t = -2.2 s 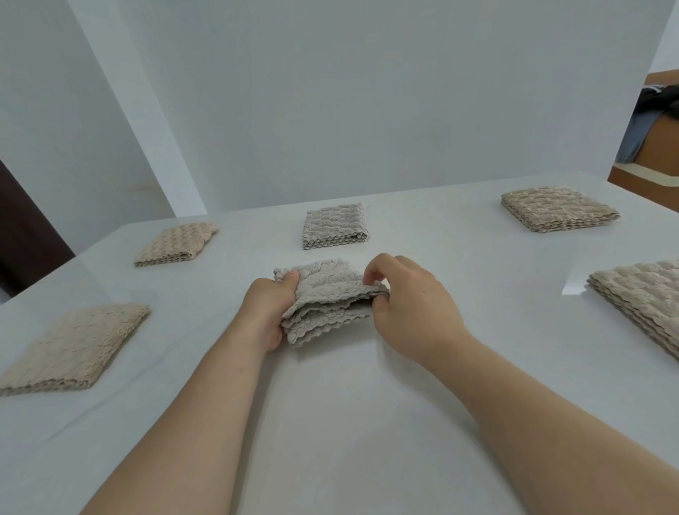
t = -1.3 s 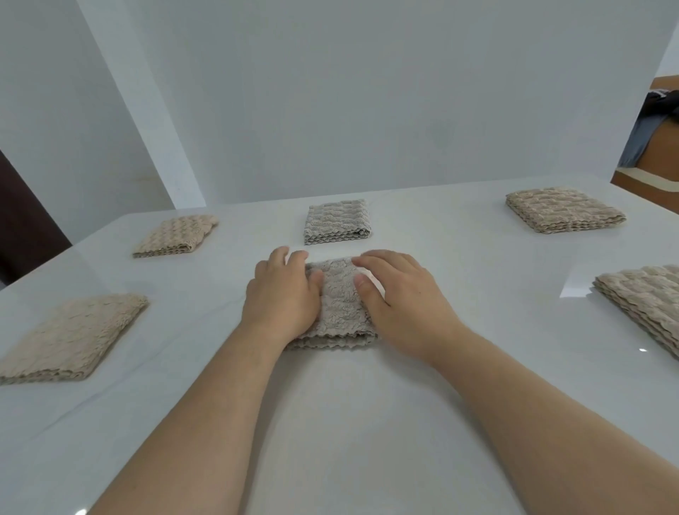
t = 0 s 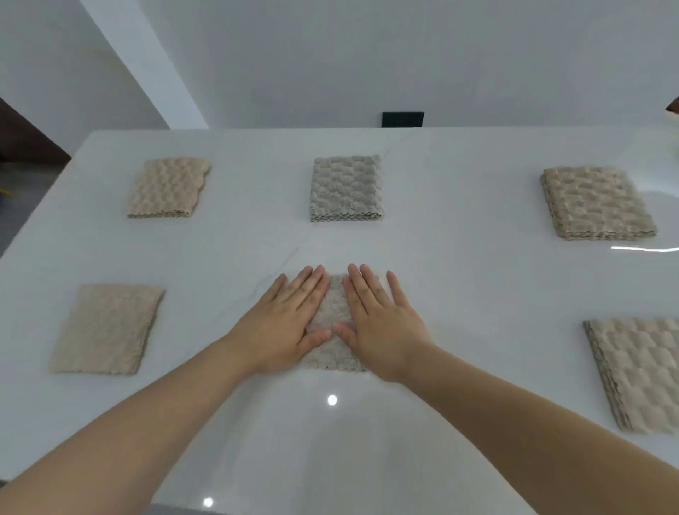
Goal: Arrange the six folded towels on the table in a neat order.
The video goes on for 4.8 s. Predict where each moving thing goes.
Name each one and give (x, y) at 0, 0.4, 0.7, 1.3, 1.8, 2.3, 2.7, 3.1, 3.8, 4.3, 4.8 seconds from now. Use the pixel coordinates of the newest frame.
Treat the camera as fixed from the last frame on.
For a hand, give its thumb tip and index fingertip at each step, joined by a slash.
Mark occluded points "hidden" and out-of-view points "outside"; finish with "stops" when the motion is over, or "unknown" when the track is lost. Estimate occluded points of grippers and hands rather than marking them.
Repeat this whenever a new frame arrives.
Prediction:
left hand: (329, 326)/(324, 274) (330, 311)/(325, 283) (323, 324)/(321, 288) (354, 346)/(358, 301) (639, 384)/(614, 331) (662, 367)/(630, 324) (649, 364)/(622, 318) (656, 345)/(628, 301) (589, 199)/(568, 175) (595, 195)/(572, 170) (485, 261)/(454, 230)
right hand: (337, 319)/(348, 274) (343, 316)/(356, 280) (344, 322)/(358, 288) (421, 341)/(431, 302) outside outside/(667, 321) outside/(678, 318) outside (617, 193)/(614, 177) (614, 193)/(615, 176) (565, 228)/(555, 194)

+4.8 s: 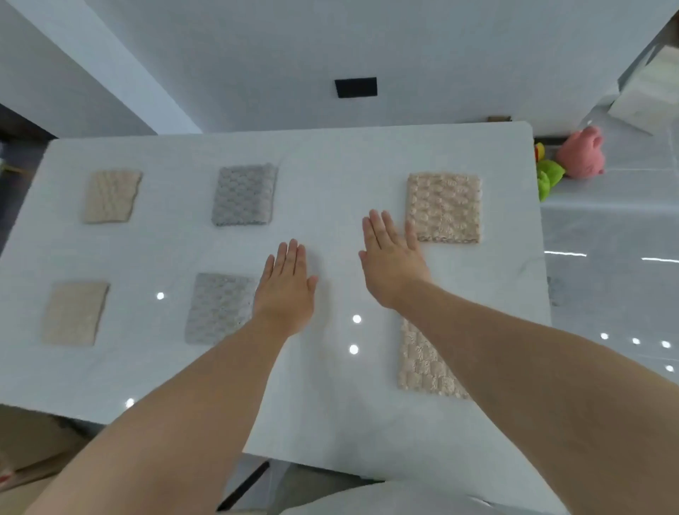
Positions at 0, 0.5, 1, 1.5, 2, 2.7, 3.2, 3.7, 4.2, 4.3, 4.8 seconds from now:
left hand: (309, 273)/(296, 245) (175, 326)/(171, 313) (192, 323)/(188, 319) (205, 217)/(202, 218) (239, 184)/(236, 166) (242, 186)/(234, 167) (154, 241)/(157, 219) (51, 296)/(68, 277) (63, 307)/(76, 286) (67, 308)/(76, 283) (60, 305)/(67, 279)
right hand: (366, 248)/(371, 216) (275, 325)/(285, 304) (239, 331)/(248, 337) (261, 231)/(270, 231) (247, 189)/(259, 169) (255, 188)/(272, 170) (208, 212)/(215, 186) (108, 306)/(124, 280) (74, 310)/(89, 283) (77, 308)/(94, 284) (67, 305)/(91, 283)

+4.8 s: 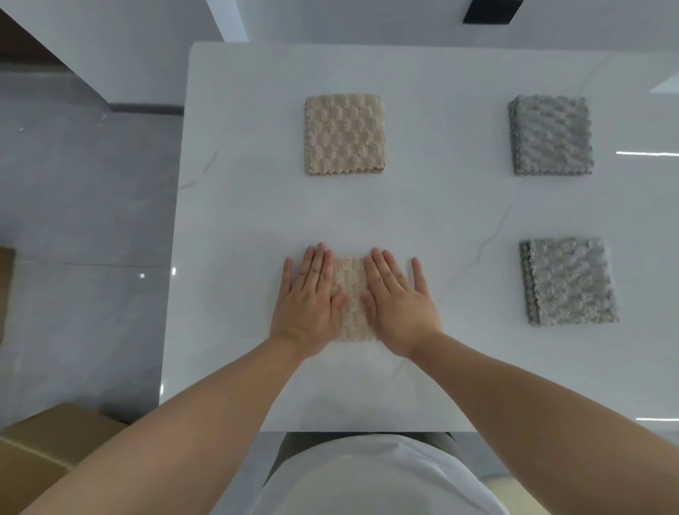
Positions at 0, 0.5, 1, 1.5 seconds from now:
left hand: (338, 289)/(324, 253) (343, 138)/(330, 106) (337, 130)/(319, 104) (337, 131)/(318, 104)
right hand: (368, 289)/(373, 256) (380, 136)/(387, 108) (362, 126)/(369, 102) (363, 128)/(372, 104)

